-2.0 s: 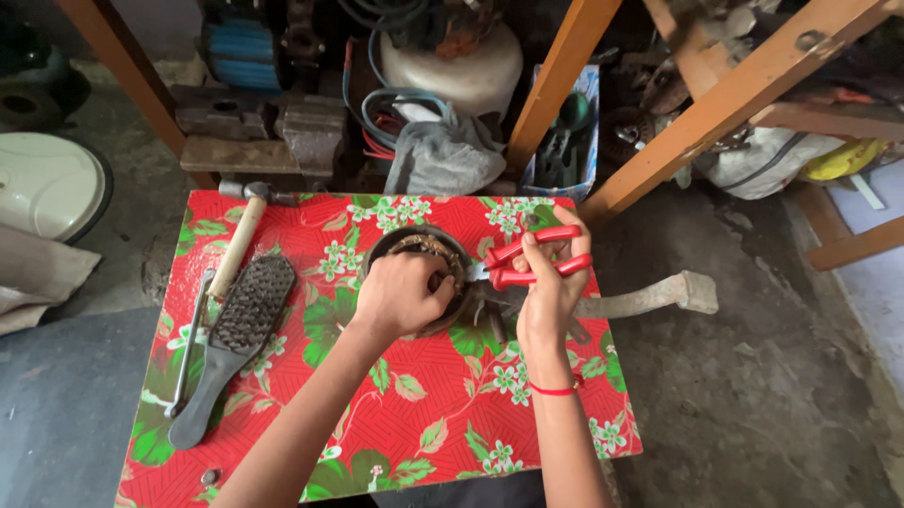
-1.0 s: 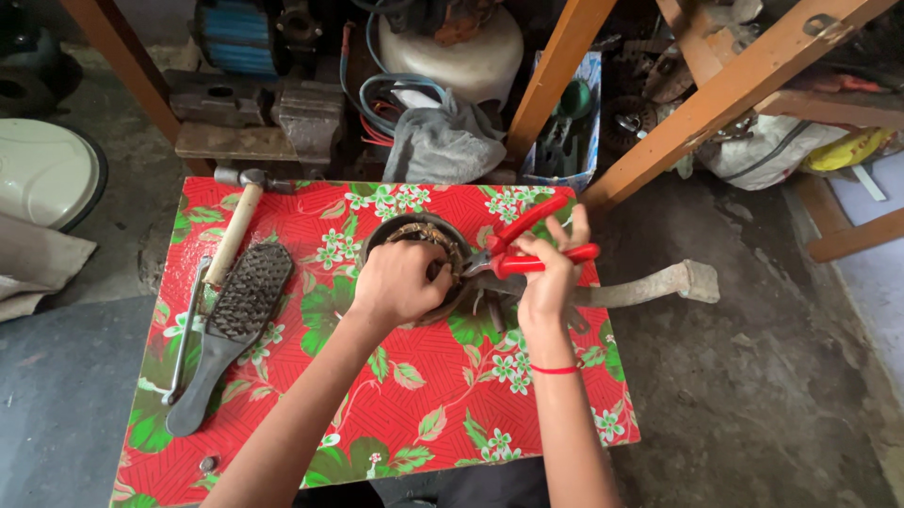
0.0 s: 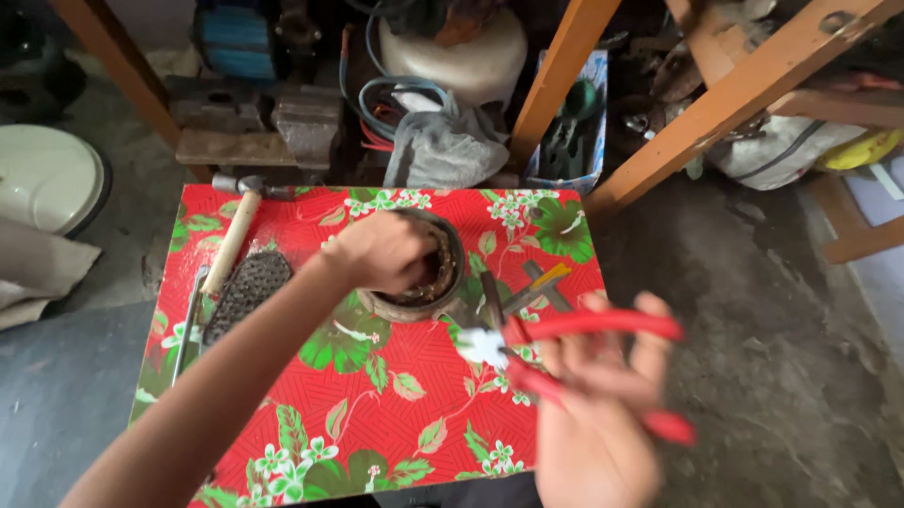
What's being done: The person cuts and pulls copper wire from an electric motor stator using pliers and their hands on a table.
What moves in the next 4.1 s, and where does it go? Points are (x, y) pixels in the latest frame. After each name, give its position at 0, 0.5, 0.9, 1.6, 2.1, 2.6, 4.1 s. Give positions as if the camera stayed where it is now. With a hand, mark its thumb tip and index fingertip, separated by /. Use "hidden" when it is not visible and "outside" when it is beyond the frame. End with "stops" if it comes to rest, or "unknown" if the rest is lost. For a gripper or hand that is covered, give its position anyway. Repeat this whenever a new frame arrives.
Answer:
red-handled cutting pliers: (554, 354) (839, 335) (580, 279) (513, 276) (513, 274) (507, 276) (506, 249)
left hand: (422, 268)/(423, 254) (439, 289)/(431, 276) (436, 290)/(439, 281) (441, 286)/(431, 280) (440, 284)/(428, 277) (445, 289)/(433, 273) (448, 270)/(436, 263)
right hand: (587, 402)/(646, 306) (880, 347)/outside (606, 300)/(659, 231) (523, 296)/(578, 240) (524, 300)/(577, 240) (518, 273)/(549, 244) (535, 234)/(562, 186)

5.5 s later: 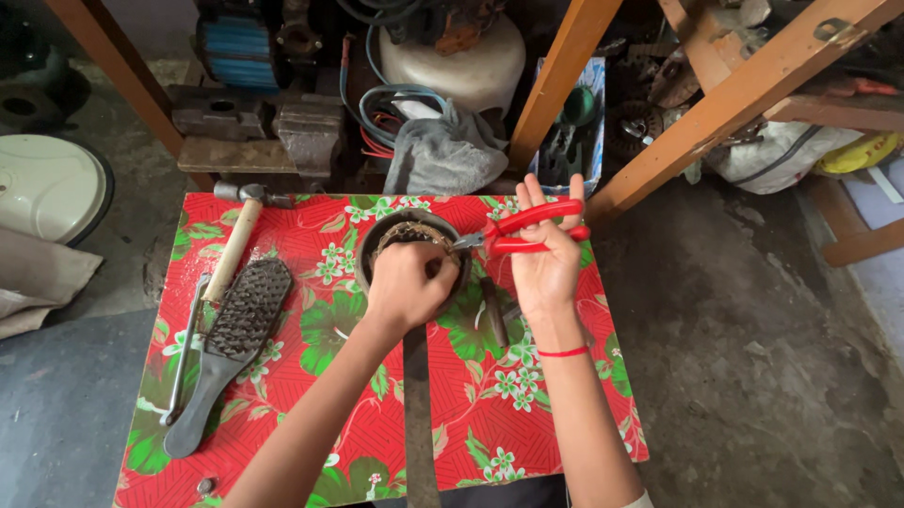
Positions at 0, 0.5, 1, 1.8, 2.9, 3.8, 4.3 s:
red-handled cutting pliers: (513, 234) (508, 219) (514, 223) (501, 215) (510, 250) (516, 253) (516, 278)
left hand: (452, 262)/(444, 268) (439, 256)/(437, 251) (409, 235)/(419, 230) (436, 257)/(425, 247) (436, 257)/(428, 245) (437, 257)/(430, 248) (446, 267)/(447, 248)
right hand: (530, 231)/(574, 175) (525, 207)/(548, 158) (540, 207)/(562, 159) (508, 216)/(541, 129) (530, 240)/(572, 183) (573, 214)/(564, 213) (553, 234)/(556, 190)

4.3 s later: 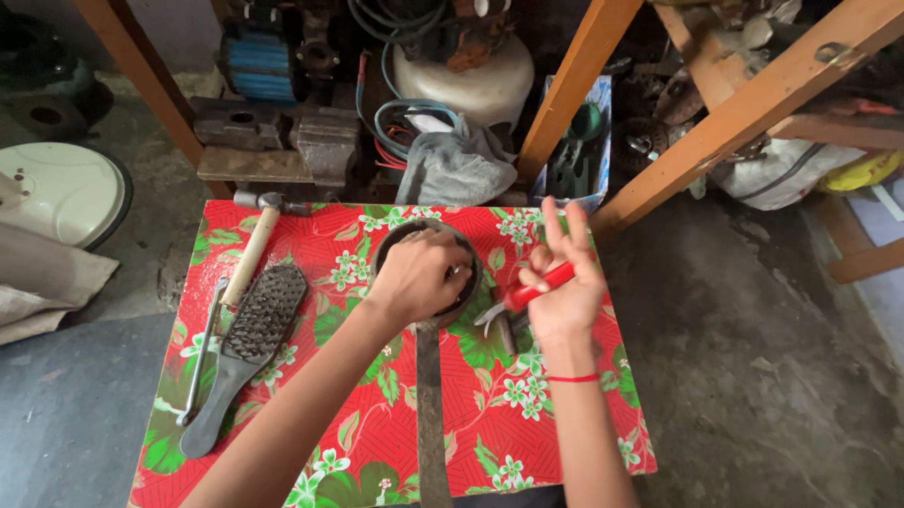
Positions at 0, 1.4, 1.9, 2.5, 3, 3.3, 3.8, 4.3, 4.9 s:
red-handled cutting pliers: (533, 289) (535, 260) (537, 255) (532, 281) (529, 288) (530, 265) (578, 303) (542, 280) (542, 278)
left hand: (465, 276)/(466, 259) (464, 273)/(465, 250) (523, 301)/(519, 242) (445, 268)/(462, 234) (446, 276)/(465, 237) (450, 276)/(469, 241) (468, 281)/(469, 275) (468, 274)/(464, 269) (460, 273)/(454, 275)
right hand: (570, 246)/(573, 205) (572, 274)/(562, 268) (553, 265)/(600, 206) (544, 304)/(609, 230) (545, 286)/(569, 270) (570, 240)/(578, 234) (620, 305)/(626, 296) (576, 283)/(608, 232) (564, 286)/(613, 233)

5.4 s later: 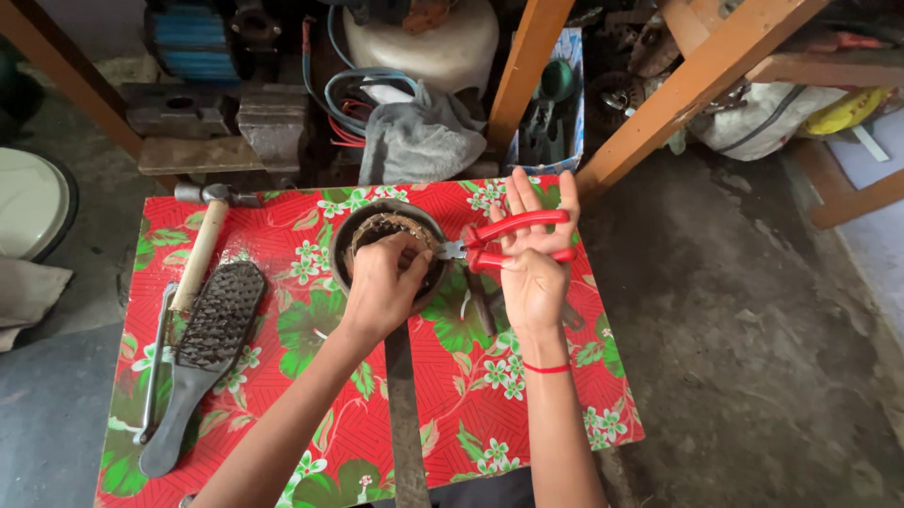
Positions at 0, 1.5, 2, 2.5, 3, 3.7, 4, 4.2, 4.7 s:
red-handled cutting pliers: (499, 246) (498, 237) (505, 245) (487, 283) (492, 252) (501, 256) (493, 253) (492, 253) (494, 243)
right hand: (514, 256)/(565, 170) (527, 209)/(517, 216) (536, 239)/(575, 198) (489, 302)/(519, 255) (504, 253)/(538, 200) (500, 265)/(564, 186) (496, 260)/(552, 185) (491, 251)/(548, 182) (510, 230)/(536, 184)

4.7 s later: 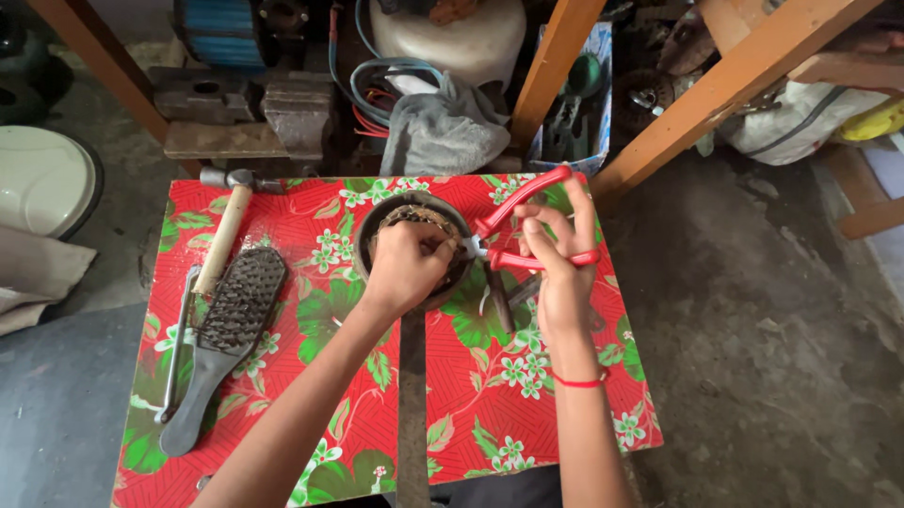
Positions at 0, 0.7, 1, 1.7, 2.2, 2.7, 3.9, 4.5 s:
red-handled cutting pliers: (517, 237) (521, 232) (523, 233) (521, 249) (519, 240) (519, 243) (531, 260) (527, 277)
right hand: (535, 224)/(563, 179) (512, 233)/(515, 169) (526, 239)/(537, 183) (538, 237)/(556, 201) (555, 209)/(550, 197) (566, 210)/(561, 218) (556, 263)/(621, 206) (539, 301)/(621, 237)

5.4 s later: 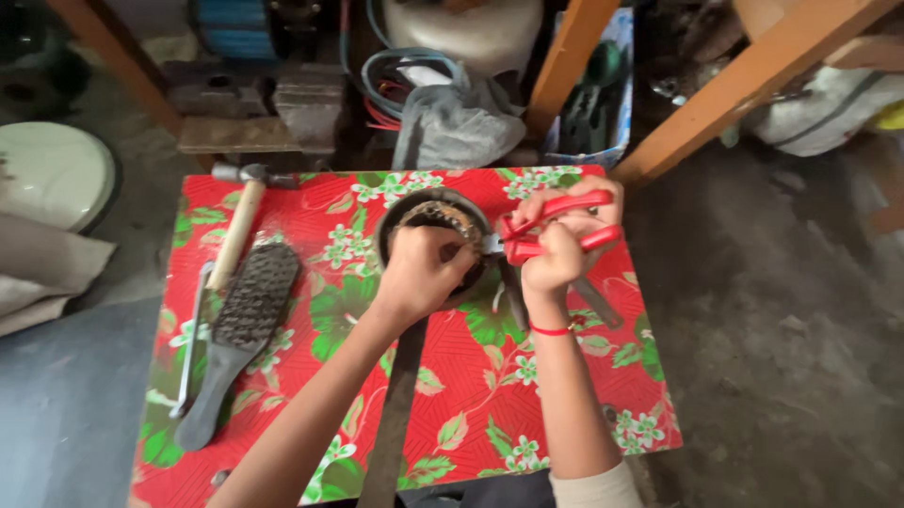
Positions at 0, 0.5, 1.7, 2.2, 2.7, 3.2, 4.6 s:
red-handled cutting pliers: (541, 234) (561, 256) (581, 283) (566, 249) (536, 207) (523, 212) (515, 208)
left hand: (465, 251)/(457, 253) (471, 246)/(465, 250) (451, 246)/(456, 236) (452, 260)/(457, 255) (456, 254)/(449, 248) (449, 250)/(453, 244) (441, 257)/(449, 248)
right hand: (548, 225)/(570, 195) (598, 252)/(626, 219) (640, 278)/(637, 241) (609, 238)/(624, 182) (560, 208)/(580, 131) (529, 211)/(561, 142) (525, 184)/(538, 155)

